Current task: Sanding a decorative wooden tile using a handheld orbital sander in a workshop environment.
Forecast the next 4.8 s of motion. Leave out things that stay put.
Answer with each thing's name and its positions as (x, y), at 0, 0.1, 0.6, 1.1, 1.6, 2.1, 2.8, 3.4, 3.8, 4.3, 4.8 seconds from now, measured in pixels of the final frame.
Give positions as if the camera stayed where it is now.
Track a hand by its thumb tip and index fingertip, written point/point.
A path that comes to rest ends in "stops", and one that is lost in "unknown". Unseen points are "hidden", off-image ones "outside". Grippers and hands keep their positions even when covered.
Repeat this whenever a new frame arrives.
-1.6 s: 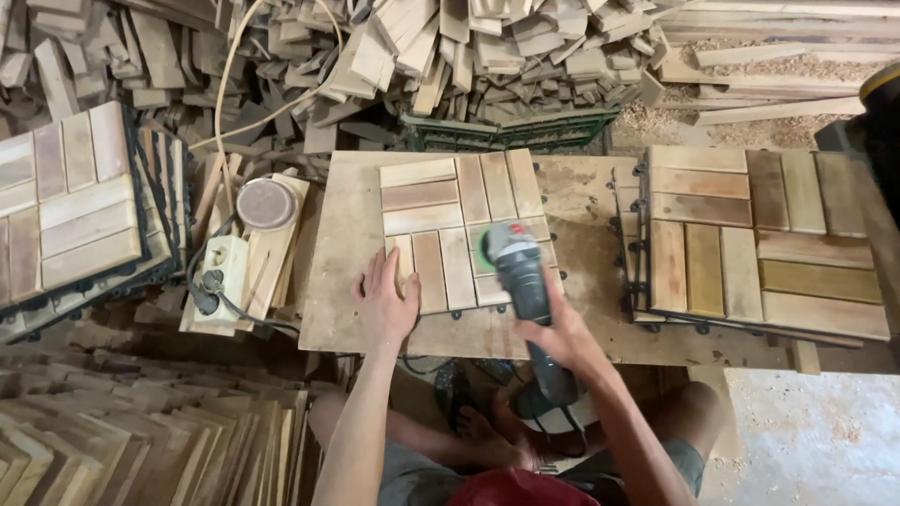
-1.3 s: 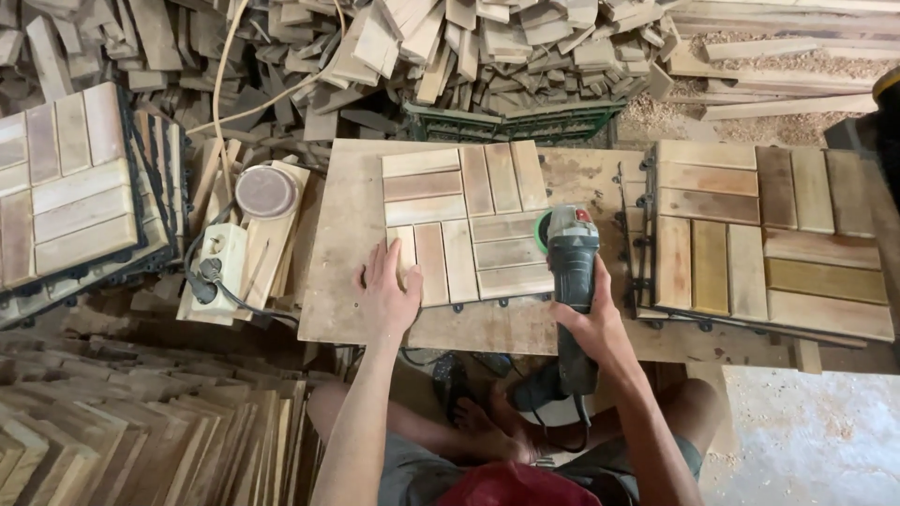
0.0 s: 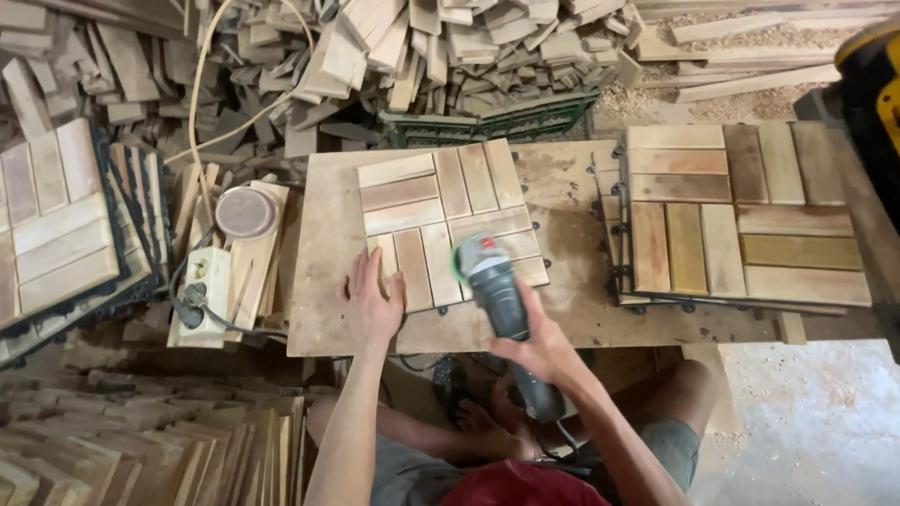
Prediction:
gray handheld sander with green pad: (508, 319) (503, 323) (558, 302) (513, 333) (541, 322) (513, 345) (527, 340) (546, 339) (562, 329) (518, 344) (566, 325)
right hand: (473, 348)/(504, 279) (471, 353)/(502, 284) (522, 319)/(572, 264) (483, 362)/(513, 288) (508, 345)/(561, 284) (494, 381)/(524, 300) (504, 368)/(542, 296) (526, 365)/(560, 294) (526, 352)/(578, 289) (486, 377)/(518, 300) (530, 347)/(580, 282)

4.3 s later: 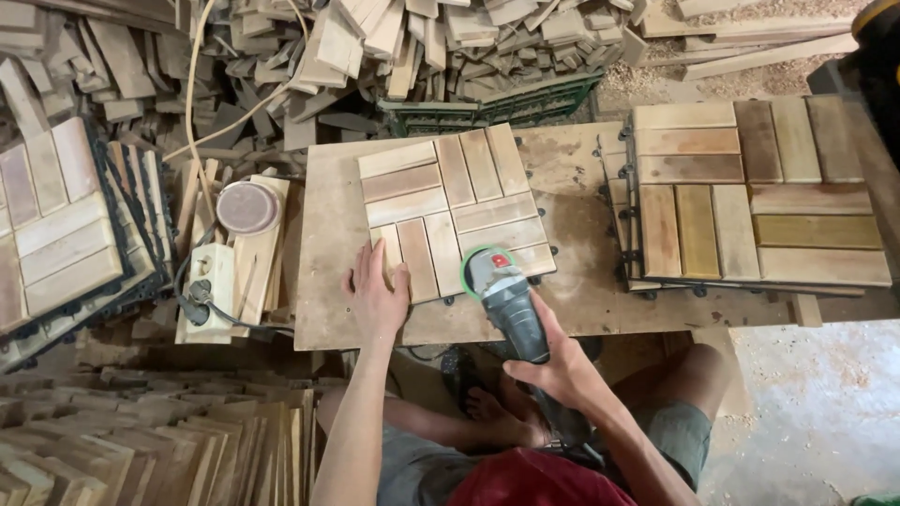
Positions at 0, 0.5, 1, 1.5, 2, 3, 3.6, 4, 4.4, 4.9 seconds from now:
gray handheld sander with green pad: (526, 335) (574, 314) (524, 323) (552, 307) (544, 309) (544, 304) (562, 305) (563, 302) (561, 304) (546, 311)
right hand: (495, 369)/(525, 289) (539, 337)/(588, 269) (489, 350)/(522, 276) (517, 334)/(559, 264) (503, 339)/(541, 267) (508, 332)/(546, 261) (535, 330)/(575, 263) (535, 329)/(576, 265) (534, 329)/(577, 265) (519, 339)/(558, 271)

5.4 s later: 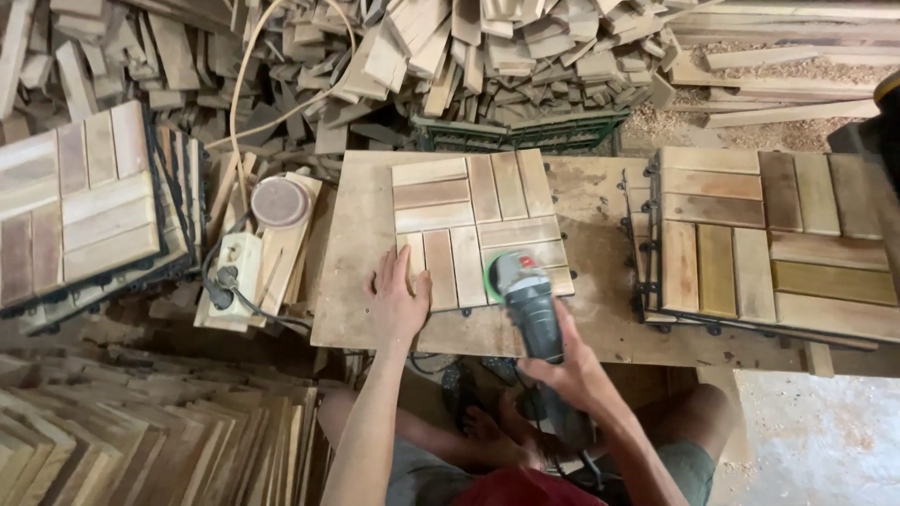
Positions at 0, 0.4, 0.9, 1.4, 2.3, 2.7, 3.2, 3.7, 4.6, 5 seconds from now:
gray handheld sander with green pad: (541, 337) (585, 320) (540, 336) (559, 323) (543, 309) (546, 302) (527, 305) (551, 279) (551, 274) (543, 279)
right hand: (522, 365)/(554, 293) (568, 338)/(609, 286) (503, 364)/(537, 293) (523, 344)/(569, 282) (497, 329)/(544, 263) (503, 319)/(549, 261) (490, 320)/(530, 256) (516, 294)/(567, 245) (509, 290)/(551, 237) (498, 296)/(540, 235)

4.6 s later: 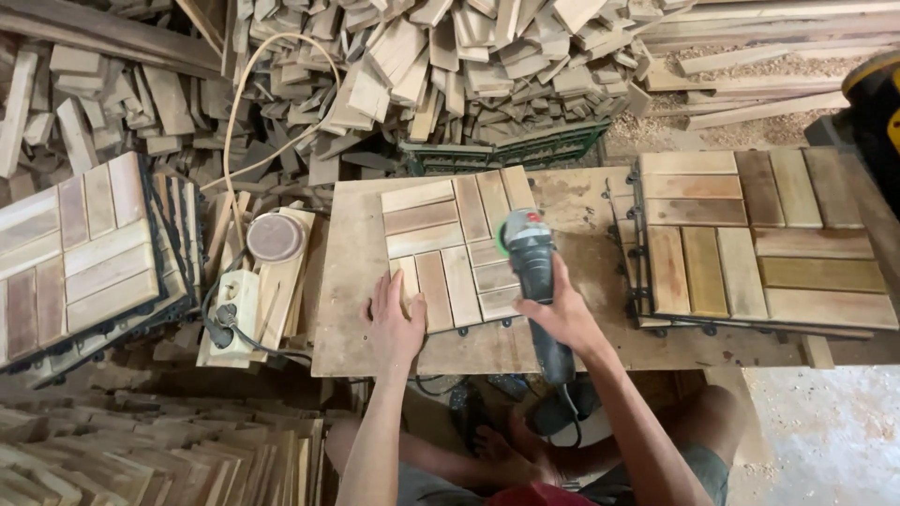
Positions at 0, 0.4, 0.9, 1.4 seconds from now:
gray handheld sander with green pad: (539, 287) (530, 292) (558, 287) (557, 289)
right hand: (498, 306)/(537, 250) (487, 312)/(525, 249) (526, 303)/(570, 252) (537, 303)/(569, 255)

